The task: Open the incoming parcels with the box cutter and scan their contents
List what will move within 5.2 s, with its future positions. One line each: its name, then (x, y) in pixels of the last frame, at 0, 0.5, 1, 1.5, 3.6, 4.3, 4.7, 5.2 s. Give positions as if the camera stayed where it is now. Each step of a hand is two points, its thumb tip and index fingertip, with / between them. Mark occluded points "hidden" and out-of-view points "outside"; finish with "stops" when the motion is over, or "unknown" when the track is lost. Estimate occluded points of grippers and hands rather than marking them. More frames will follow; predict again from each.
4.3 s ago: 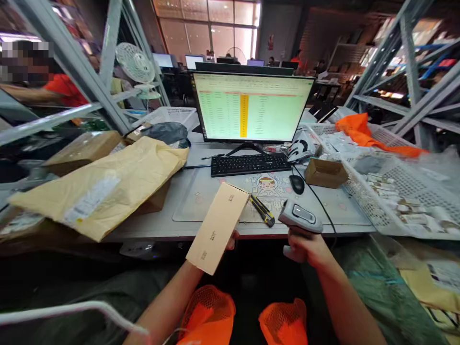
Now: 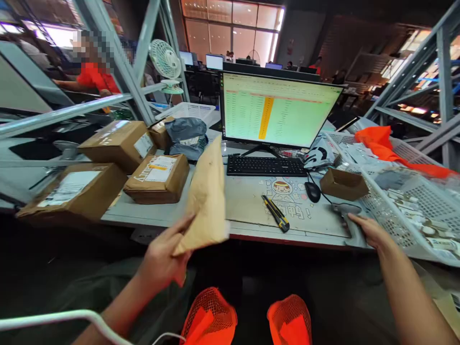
yellow padded mailer printed 'beauty': (207, 201) (211, 233) (192, 236) (216, 218) (205, 211) (201, 217) stops
yellow and black box cutter: (276, 213) (276, 213) (276, 213) (304, 211) hidden (186, 272) (174, 278) (278, 230)
left hand: (188, 243)/(190, 244) (178, 261)/(185, 263) (148, 252)/(148, 240) (166, 239)/(161, 230) (172, 262)/(174, 253) (187, 267)/(196, 254) (191, 269)/(200, 261) (196, 267)/(201, 257)
right hand: (346, 218)/(347, 221) (288, 179)/(294, 174) (280, 181)/(283, 177) (301, 217)/(304, 210) (254, 248)/(242, 244) (228, 259)/(210, 253) (220, 263)/(205, 255) (292, 233)/(287, 219)

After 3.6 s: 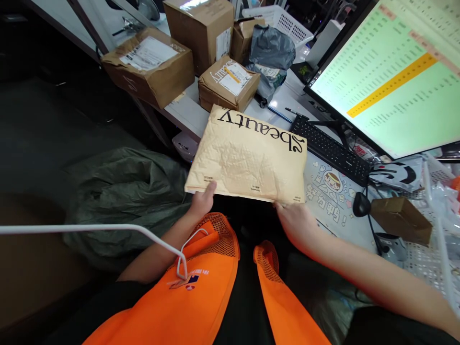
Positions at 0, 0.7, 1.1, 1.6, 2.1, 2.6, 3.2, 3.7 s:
yellow padded mailer printed 'beauty': (249, 156) (247, 160) (246, 160) (241, 159) (244, 160) (241, 166) (234, 168) (244, 176)
yellow and black box cutter: hidden (244, 201) (236, 200) (327, 220) (334, 213) stops
left hand: (213, 183)/(212, 176) (225, 195)/(228, 187) (226, 198)/(229, 195) (231, 199)/(230, 192) (245, 199)/(245, 194) (245, 200)/(246, 203) (231, 201)/(235, 204) (209, 214)/(207, 212)
right hand: (287, 217)/(273, 205) (262, 211)/(247, 196) (255, 210)/(241, 195) (327, 227)/(328, 213) (253, 199)/(252, 190) (245, 199)/(248, 201) (240, 193)/(248, 187) (287, 188)/(293, 196)

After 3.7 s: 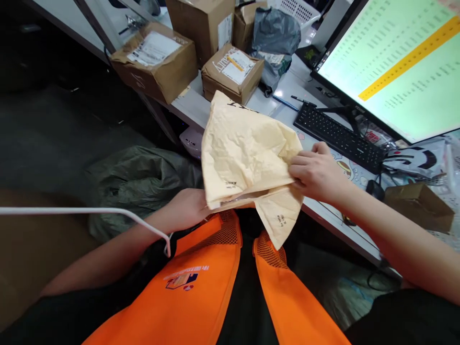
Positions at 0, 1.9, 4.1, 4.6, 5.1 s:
yellow padded mailer printed 'beauty': (252, 165) (241, 183) outside outside hidden
left hand: (220, 202)/(218, 201) (226, 181)/(216, 177) unknown
right hand: (295, 175)/(301, 183) (258, 181)/(263, 164) outside unknown

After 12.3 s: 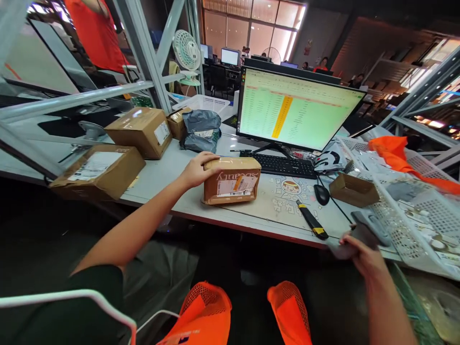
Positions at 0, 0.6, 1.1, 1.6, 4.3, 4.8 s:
grey barcode scanner: (364, 234) (337, 228) (363, 217) stops
yellow and black box cutter: (312, 220) (312, 220) (312, 220) (312, 220) (296, 204) (283, 208)
taped brown box with red printed side: (231, 181) (244, 179) (232, 184) (229, 188) hidden (250, 180)
left hand: (223, 168)/(220, 157) (241, 166)/(238, 157) (210, 178)/(216, 174) (228, 192)/(230, 183) unknown
right hand: (336, 235)/(339, 237) (324, 227)/(327, 225) (322, 188)/(321, 190) (290, 171)/(295, 170) (298, 211)/(299, 203) (281, 218)/(280, 203)

